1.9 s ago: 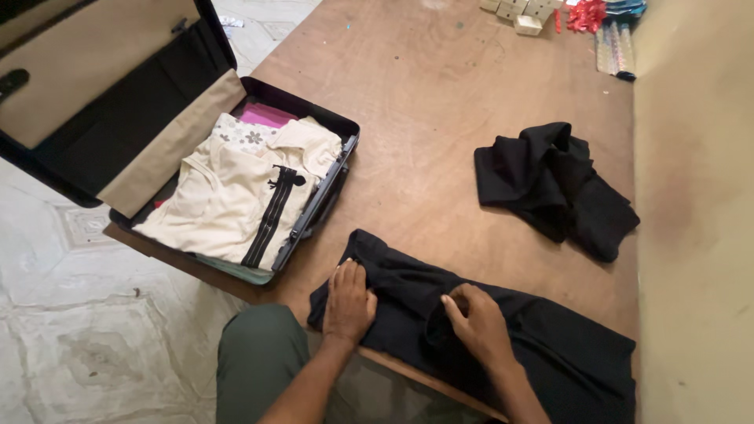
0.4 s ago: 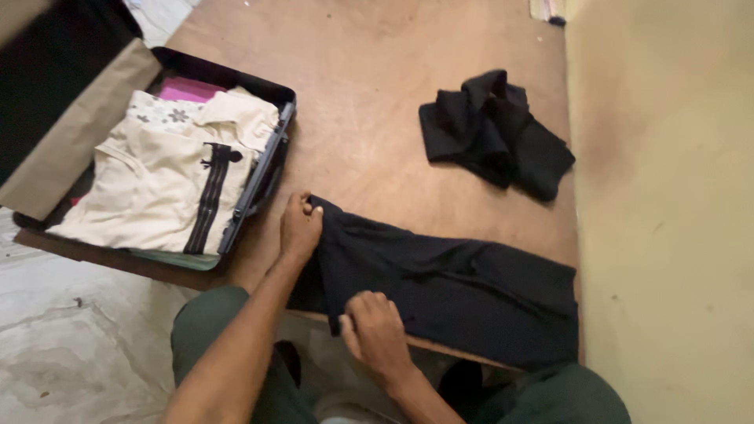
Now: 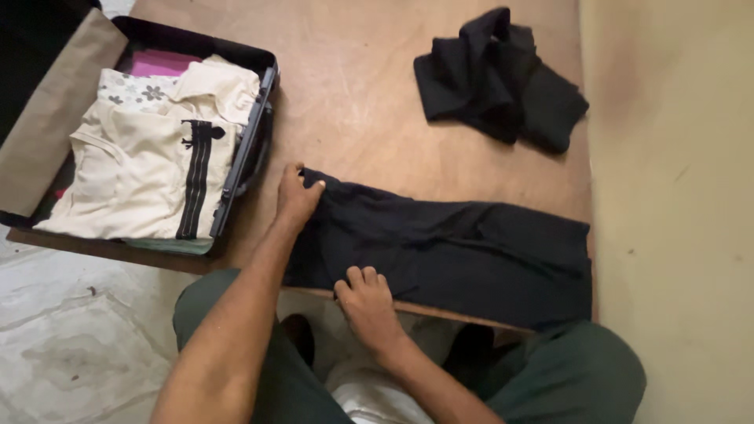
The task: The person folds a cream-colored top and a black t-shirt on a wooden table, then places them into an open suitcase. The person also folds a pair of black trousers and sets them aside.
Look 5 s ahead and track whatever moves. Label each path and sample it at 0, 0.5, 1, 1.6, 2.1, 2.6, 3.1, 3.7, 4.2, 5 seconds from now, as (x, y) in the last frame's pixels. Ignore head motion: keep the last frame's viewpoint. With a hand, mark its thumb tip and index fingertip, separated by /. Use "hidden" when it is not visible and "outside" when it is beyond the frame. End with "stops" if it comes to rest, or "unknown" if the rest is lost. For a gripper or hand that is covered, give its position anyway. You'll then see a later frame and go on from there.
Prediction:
black printed t-shirt: (438, 253) (441, 252) (420, 246) (437, 250) (441, 239) (447, 241) (450, 242) (457, 242) (448, 248) (446, 244)
left hand: (323, 181)/(301, 162) (326, 166)/(301, 137) (327, 163)/(306, 145) (332, 153)/(330, 153) (349, 172)/(325, 144) (334, 182)/(321, 152) (355, 218)/(350, 185) (370, 238)/(372, 220) (355, 231)/(362, 228) (366, 249)/(357, 222)
right hand: (342, 296)/(343, 290) (318, 255)/(318, 248) (435, 216)/(434, 212) (552, 216)/(557, 207) (579, 229)/(596, 215) (560, 275)/(564, 252) (588, 257)/(596, 250) (501, 292)/(510, 285) (482, 296)/(491, 291) (483, 291)/(496, 283)

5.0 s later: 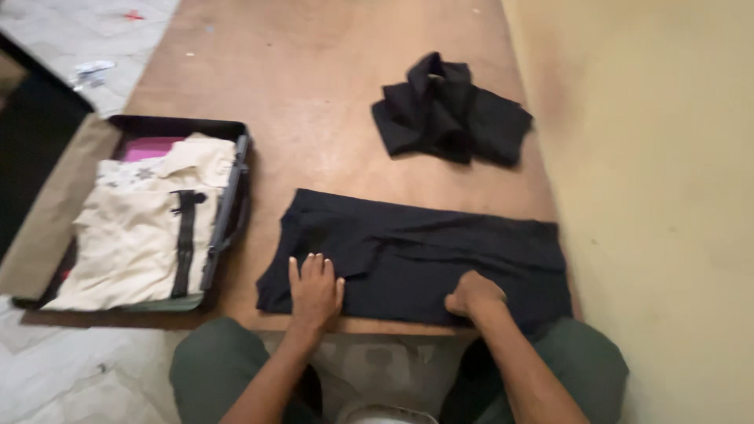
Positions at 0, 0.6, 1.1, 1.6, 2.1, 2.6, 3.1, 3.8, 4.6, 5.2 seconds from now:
black printed t-shirt: (415, 261) (406, 261) (408, 266) (404, 264) (404, 263) (384, 260) (377, 266) (374, 260) (383, 257) (383, 254)
left hand: (341, 280)/(329, 256) (368, 280)/(354, 247) (367, 280)/(353, 247) (368, 280)/(355, 246) (373, 270)/(367, 241) (513, 224)/(526, 212) (519, 227)/(530, 224) (428, 223)/(439, 214) (461, 247)/(464, 218) (456, 242)/(458, 212)
right hand: (457, 299)/(470, 290) (403, 267)/(417, 234) (415, 251)/(431, 220) (525, 254)/(560, 245) (532, 279)/(564, 279) (529, 295)/(564, 279) (531, 295)/(548, 281) (443, 295)/(462, 278) (470, 232)/(493, 212) (456, 283)/(486, 260)

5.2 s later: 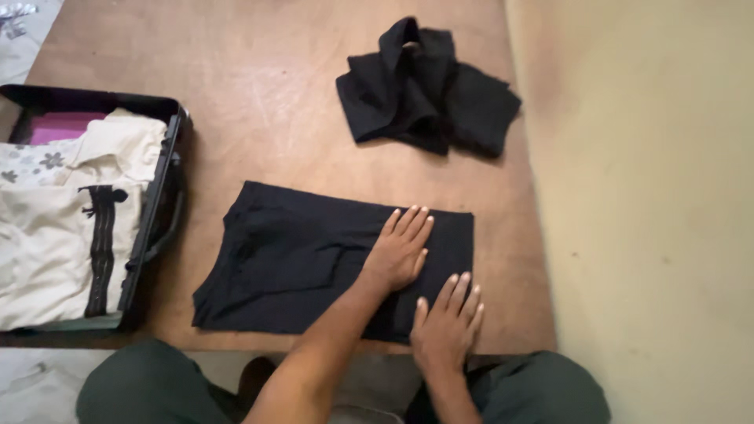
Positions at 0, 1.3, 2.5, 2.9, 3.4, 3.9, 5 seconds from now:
black printed t-shirt: (342, 265) (341, 266) (294, 255) (299, 255) (342, 292) (363, 271) (367, 282)
left hand: (425, 252)/(429, 218) (453, 225)/(450, 227) (257, 353)/(259, 286) (256, 315)/(262, 287) (248, 256)/(243, 233) (332, 307)/(321, 271) (322, 300)/(296, 280)
right hand: (422, 300)/(456, 277) (428, 318)/(446, 316) (322, 332)/(313, 299) (328, 317)/(323, 293) (400, 234)/(395, 232) (350, 304)/(363, 272) (408, 286)/(420, 271)

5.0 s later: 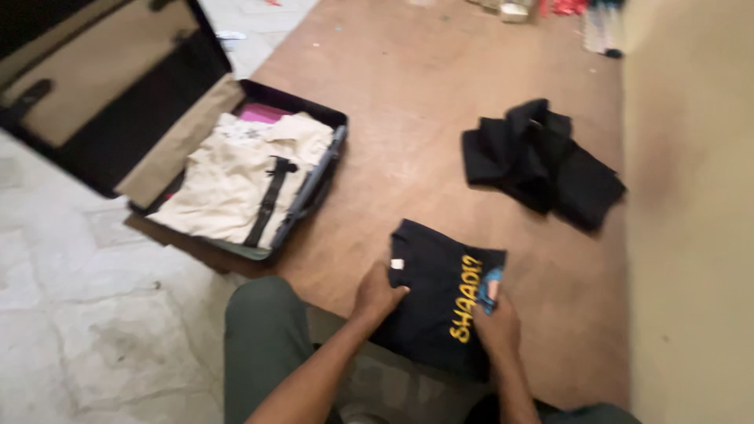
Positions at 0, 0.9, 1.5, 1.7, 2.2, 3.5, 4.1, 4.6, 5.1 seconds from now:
black printed t-shirt: (438, 294) (328, 196) (270, 146) (272, 145) (267, 152) stops
black trousers: (542, 163) (542, 163) (542, 163) (542, 163) (542, 163) (542, 163) (542, 163) (540, 161) (517, 185)
left hand: (406, 288)/(388, 266) (266, 176)/(257, 161) (230, 147)/(207, 125) (237, 159)/(211, 136) (291, 187)/(263, 173) (483, 258)/(474, 225) (509, 212)/(503, 182) (505, 206)/(500, 182) (480, 238)/(468, 216)
right hand: (477, 306)/(491, 298) (350, 180)/(360, 159) (259, 181)/(274, 149) (260, 183)/(278, 151) (292, 215)/(293, 193) (498, 241)/(532, 226) (526, 196)/(568, 184) (529, 192)/(539, 199) (480, 243)/(482, 249)

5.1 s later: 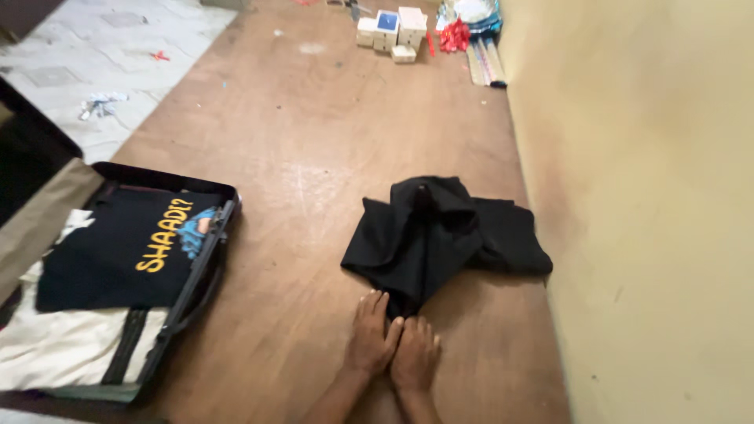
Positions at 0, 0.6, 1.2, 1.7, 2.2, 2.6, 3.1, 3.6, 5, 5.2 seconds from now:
black trousers: (438, 238) (417, 317) (425, 320) (416, 330) (400, 327) (384, 334) (363, 338) (350, 340) (357, 360) (333, 361)
left hand: (399, 320)/(383, 294) outside (334, 406)/(312, 382) (268, 373)/(258, 363) (235, 376)/(216, 366) (348, 387)/(343, 356) (353, 399)/(359, 371) (376, 408)/(371, 368) outside outside/(372, 423)
right hand: (400, 325)/(404, 330) outside outside (412, 417)/(448, 391) (477, 401)/(485, 395) (381, 421)/(386, 410) (486, 376)/(521, 367) (440, 423)/(449, 407) outside/(455, 423) outside

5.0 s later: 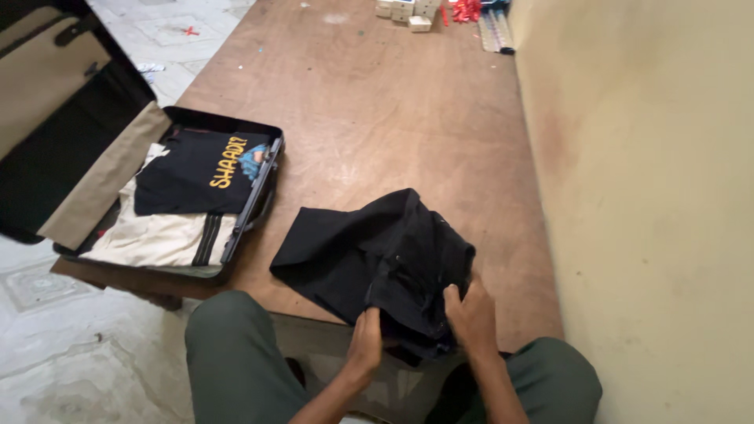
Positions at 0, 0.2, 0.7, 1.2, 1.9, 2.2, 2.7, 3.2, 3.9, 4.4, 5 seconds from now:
black trousers: (377, 265) (357, 262) (352, 265) (364, 284) (380, 283) (371, 263) (447, 128) (403, 253) (361, 225) (330, 211) (321, 215)
left hand: (374, 303)/(379, 300) (386, 287)/(395, 286) (383, 302)/(385, 279) (362, 238)/(378, 224) (390, 257)/(399, 242) (403, 189)/(400, 196) (328, 28)/(344, 27) (301, 215)/(312, 201) (305, 182)/(310, 169) (279, 158)/(276, 143) (270, 153)/(263, 144)
right hand: (451, 285)/(460, 270) (416, 303)/(421, 272) (413, 293)/(399, 259) (405, 288)/(404, 274) (396, 259)/(404, 253) (414, 266)/(416, 239) (526, 141)/(557, 116) (401, 229)/(405, 219) (419, 272)/(421, 263) (407, 290)/(432, 252) (380, 283)/(400, 261)

